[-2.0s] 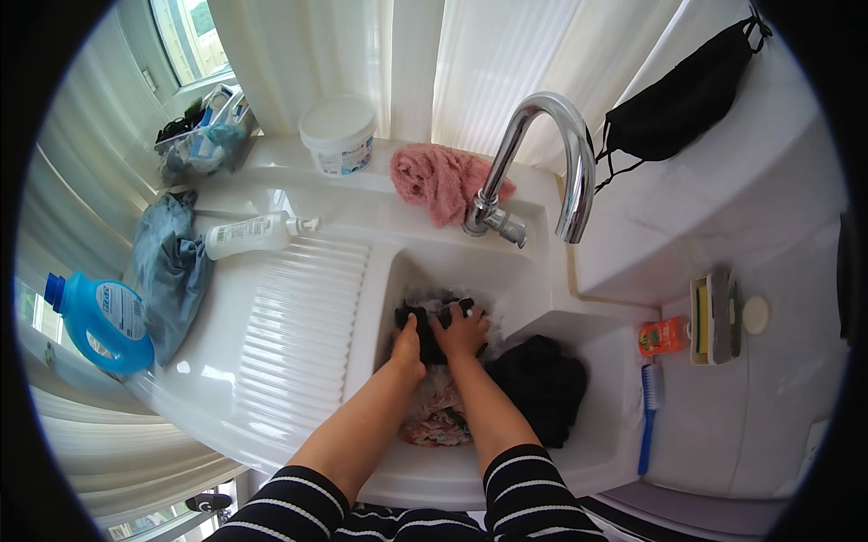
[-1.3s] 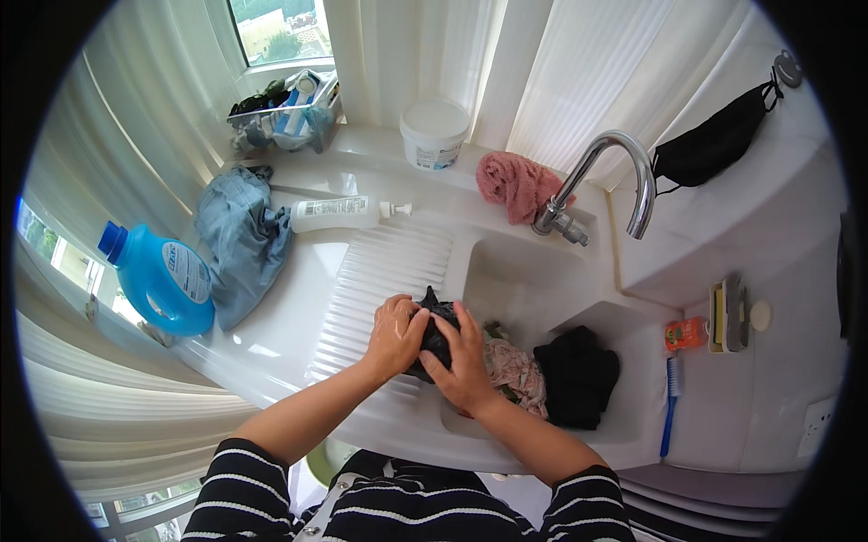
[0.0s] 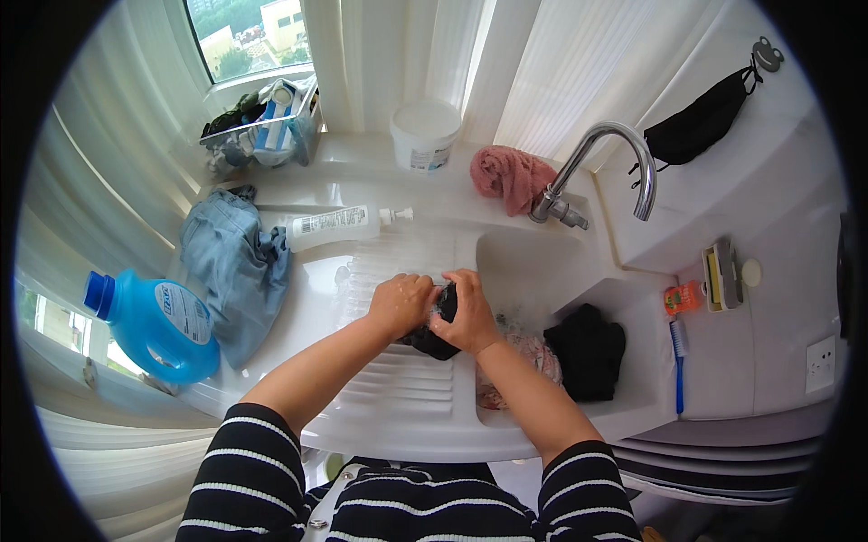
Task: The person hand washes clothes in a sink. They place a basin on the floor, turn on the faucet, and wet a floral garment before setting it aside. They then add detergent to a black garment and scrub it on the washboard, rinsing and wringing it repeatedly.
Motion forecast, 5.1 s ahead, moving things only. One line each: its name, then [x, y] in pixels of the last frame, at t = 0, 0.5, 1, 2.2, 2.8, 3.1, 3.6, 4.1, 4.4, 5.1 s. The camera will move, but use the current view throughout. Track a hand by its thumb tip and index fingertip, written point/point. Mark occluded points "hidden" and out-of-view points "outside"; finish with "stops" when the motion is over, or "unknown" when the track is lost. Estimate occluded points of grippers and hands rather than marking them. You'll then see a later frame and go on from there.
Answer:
wet black garment: [435, 325] [425, 325] [429, 336] [424, 323] [422, 345] [418, 349] [425, 353] [433, 354] [427, 318] [398, 330]
left hand: [433, 291]/[421, 294] [438, 288]/[424, 291] [426, 307]/[415, 299] [421, 292]/[411, 289] [416, 326]/[405, 314] [421, 305]/[409, 310] [419, 328]/[410, 327] [420, 343]/[416, 337] [416, 289]/[405, 283] [343, 245]/[349, 212]
right hand: [433, 314]/[446, 277] [423, 319]/[438, 296] [428, 321]/[437, 304] [428, 301]/[440, 283] [419, 353]/[425, 313] [419, 332]/[422, 305] [423, 355]/[427, 322] [425, 379]/[430, 361] [419, 328]/[432, 290] [418, 352]/[430, 339]

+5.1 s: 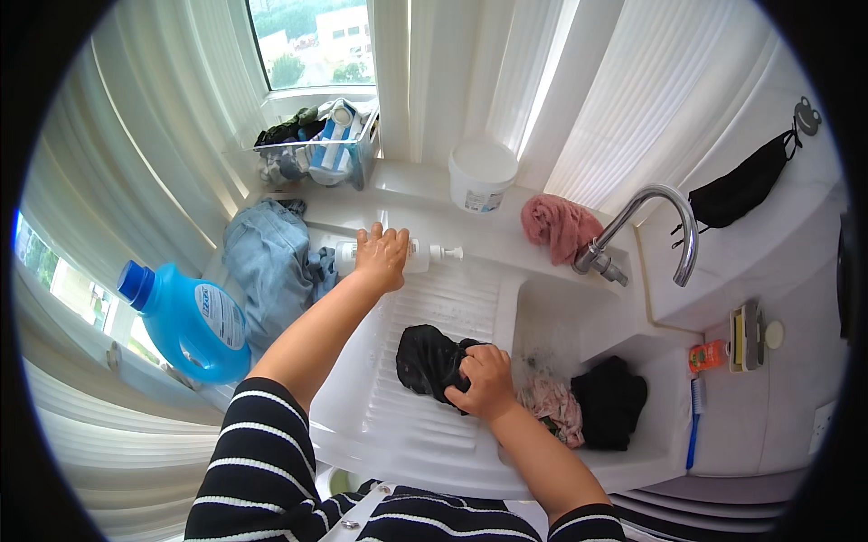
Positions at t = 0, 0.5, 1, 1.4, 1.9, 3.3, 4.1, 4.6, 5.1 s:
wet black garment: [435, 362] [435, 364] [438, 362] [441, 384] [448, 389] [462, 374] [537, 345] [545, 343] [551, 344]
white pump bottle: [387, 256] [403, 182] stops
left hand: [390, 271]/[399, 240] [406, 199]/[398, 166] [422, 251]/[414, 216] [454, 365]/[439, 368] [442, 378]/[429, 373] [477, 330]/[453, 339] [515, 373]/[510, 339] [521, 369]/[514, 335] [531, 357]/[520, 320]
right hand: [452, 385]/[466, 374] [453, 384]/[467, 375] [455, 381]/[468, 370] [446, 402]/[453, 369] [444, 409]/[451, 382] [467, 363]/[482, 347] [506, 358]/[516, 330] [569, 337]/[573, 328] [545, 328]/[559, 321]

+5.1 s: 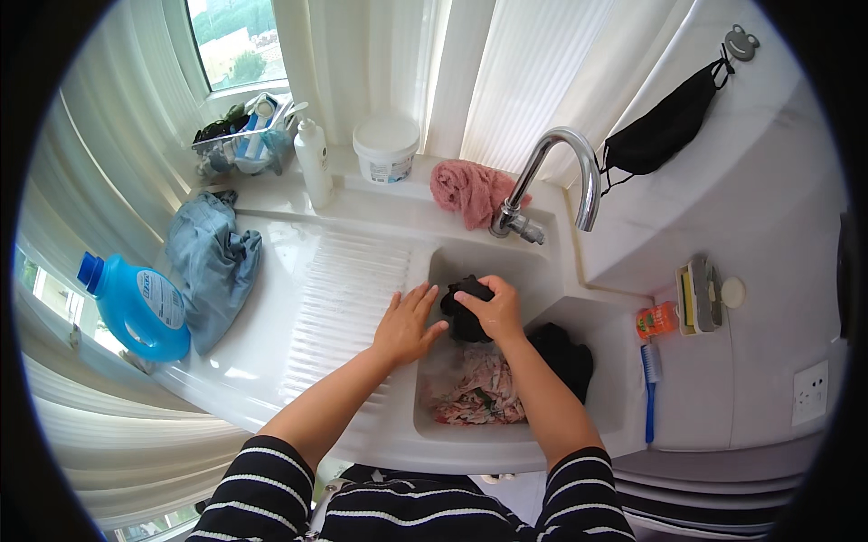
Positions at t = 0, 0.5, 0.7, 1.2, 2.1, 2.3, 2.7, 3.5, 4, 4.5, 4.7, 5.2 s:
wet black garment: [467, 310] [406, 315] [372, 344] [379, 336] [375, 308] [369, 368] [369, 332] [363, 347] [358, 362] [356, 363] [352, 351] [337, 359]
left hand: [445, 324]/[434, 288] [395, 280]/[405, 278] [365, 300]/[367, 307] [373, 295]/[369, 283] [373, 275]/[364, 277] [365, 335]/[357, 332] [362, 301]/[351, 305] [354, 326]/[341, 334] [354, 351]/[342, 352] [351, 352]/[344, 347] [349, 314]/[344, 317] [352, 326]/[343, 336]
right hand: [457, 293]/[475, 287] [422, 278]/[426, 272] [382, 339]/[408, 336] [375, 325]/[390, 317] [367, 323]/[379, 294] [366, 386]/[368, 347] [361, 349]/[371, 301] [361, 352]/[359, 341] [357, 400]/[356, 371] [349, 399]/[348, 352] [347, 361]/[350, 319] [344, 376]/[348, 339]

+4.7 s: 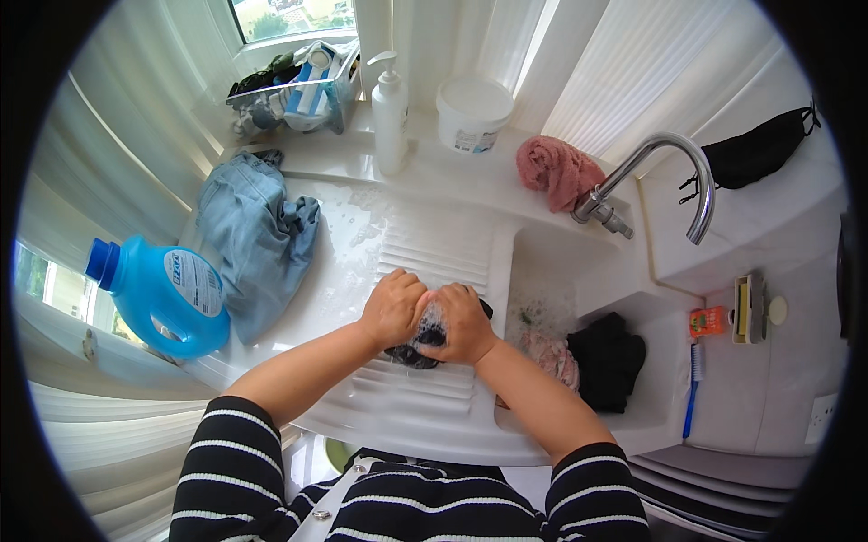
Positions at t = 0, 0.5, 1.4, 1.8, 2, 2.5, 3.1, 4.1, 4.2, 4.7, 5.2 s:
wet black garment: [429, 336] [413, 345] [436, 325] [440, 295] [427, 348] [435, 331] [438, 332] [526, 305] [526, 301] [539, 303] [582, 288]
left hand: [429, 296]/[420, 298] [434, 311]/[420, 320] [433, 314]/[419, 311] [447, 255]/[438, 235] [439, 352]/[425, 317] [442, 341]/[430, 297] [445, 310]/[428, 316] [520, 318]/[512, 279] [520, 318]/[512, 280] [527, 301]/[521, 271] [544, 272]/[559, 278]
right hand: [421, 346]/[428, 300] [418, 362]/[426, 323] [431, 343]/[444, 325] [446, 271]/[455, 246] [420, 375]/[433, 321] [426, 369]/[436, 321] [425, 347]/[433, 317] [488, 321]/[504, 288] [497, 320]/[503, 289] [550, 286]/[542, 282] [633, 267]/[614, 258]

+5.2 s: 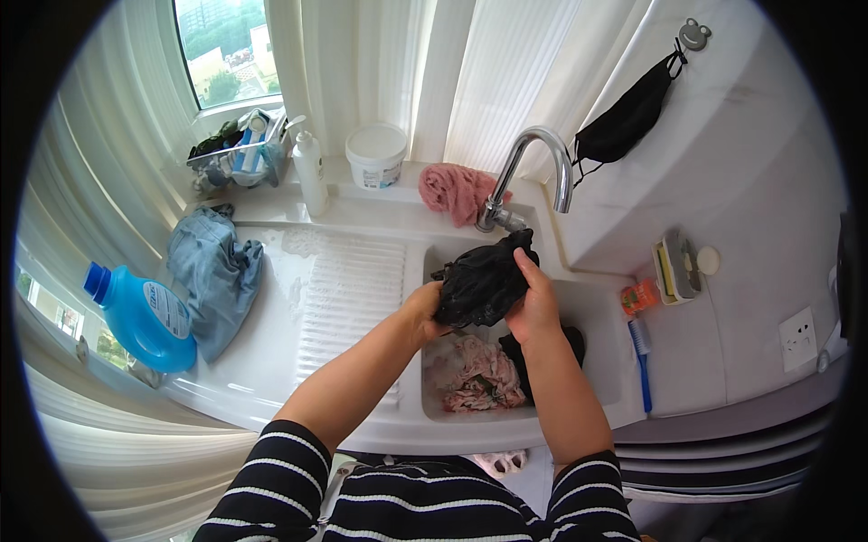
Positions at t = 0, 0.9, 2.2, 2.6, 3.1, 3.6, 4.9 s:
wet black garment: [484, 283] [373, 321] [366, 325] [363, 304] [363, 308] [370, 310] [370, 337]
left hand: [454, 278]/[469, 281] [374, 321]/[368, 299] [356, 297]/[346, 304] [350, 265]/[341, 273] [352, 272]/[347, 273] [360, 273]/[353, 275] [362, 327]/[349, 333]
right hand: [518, 252]/[501, 249] [359, 357]/[367, 312] [363, 351]/[374, 314] [362, 312]/[373, 278] [360, 316]/[376, 289] [370, 310]/[382, 279] [370, 345]/[378, 341]

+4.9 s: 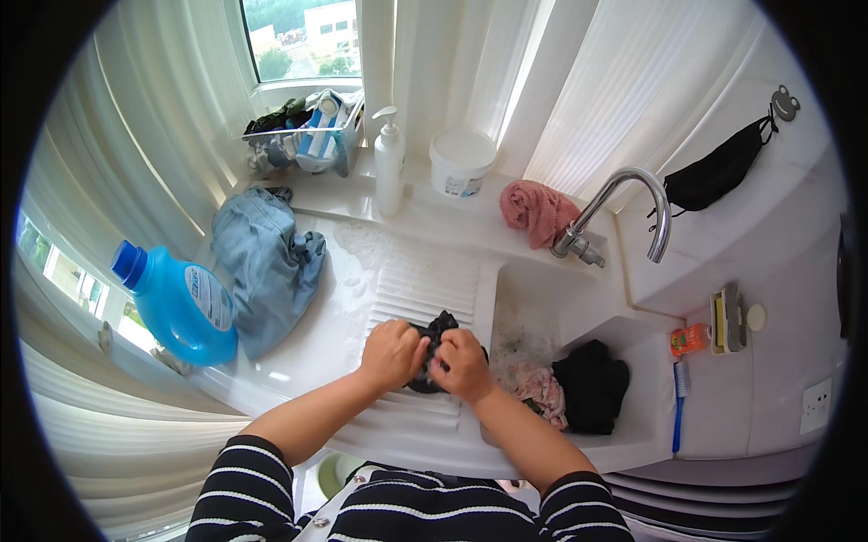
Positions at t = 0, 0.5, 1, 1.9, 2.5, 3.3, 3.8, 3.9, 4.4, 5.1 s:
wet black garment: [434, 352] [425, 370] [434, 368] [427, 346] [416, 382] [416, 346] [423, 325] [418, 371] [413, 375] [422, 351]
left hand: [426, 341]/[411, 345] [421, 368]/[409, 362] [425, 356]/[417, 359] [424, 336]/[412, 332] [415, 378]/[400, 373] [426, 313]/[414, 299] [426, 304]/[413, 295] [420, 355]/[406, 352] [418, 383]/[409, 359] [423, 316]/[413, 317]
right hand: [433, 360]/[443, 357] [425, 397]/[427, 367] [422, 396]/[429, 376] [417, 366]/[425, 329] [411, 411]/[419, 382] [413, 349]/[429, 315] [414, 346]/[434, 311] [414, 400]/[427, 378] [408, 410]/[417, 367] [418, 353]/[429, 329]

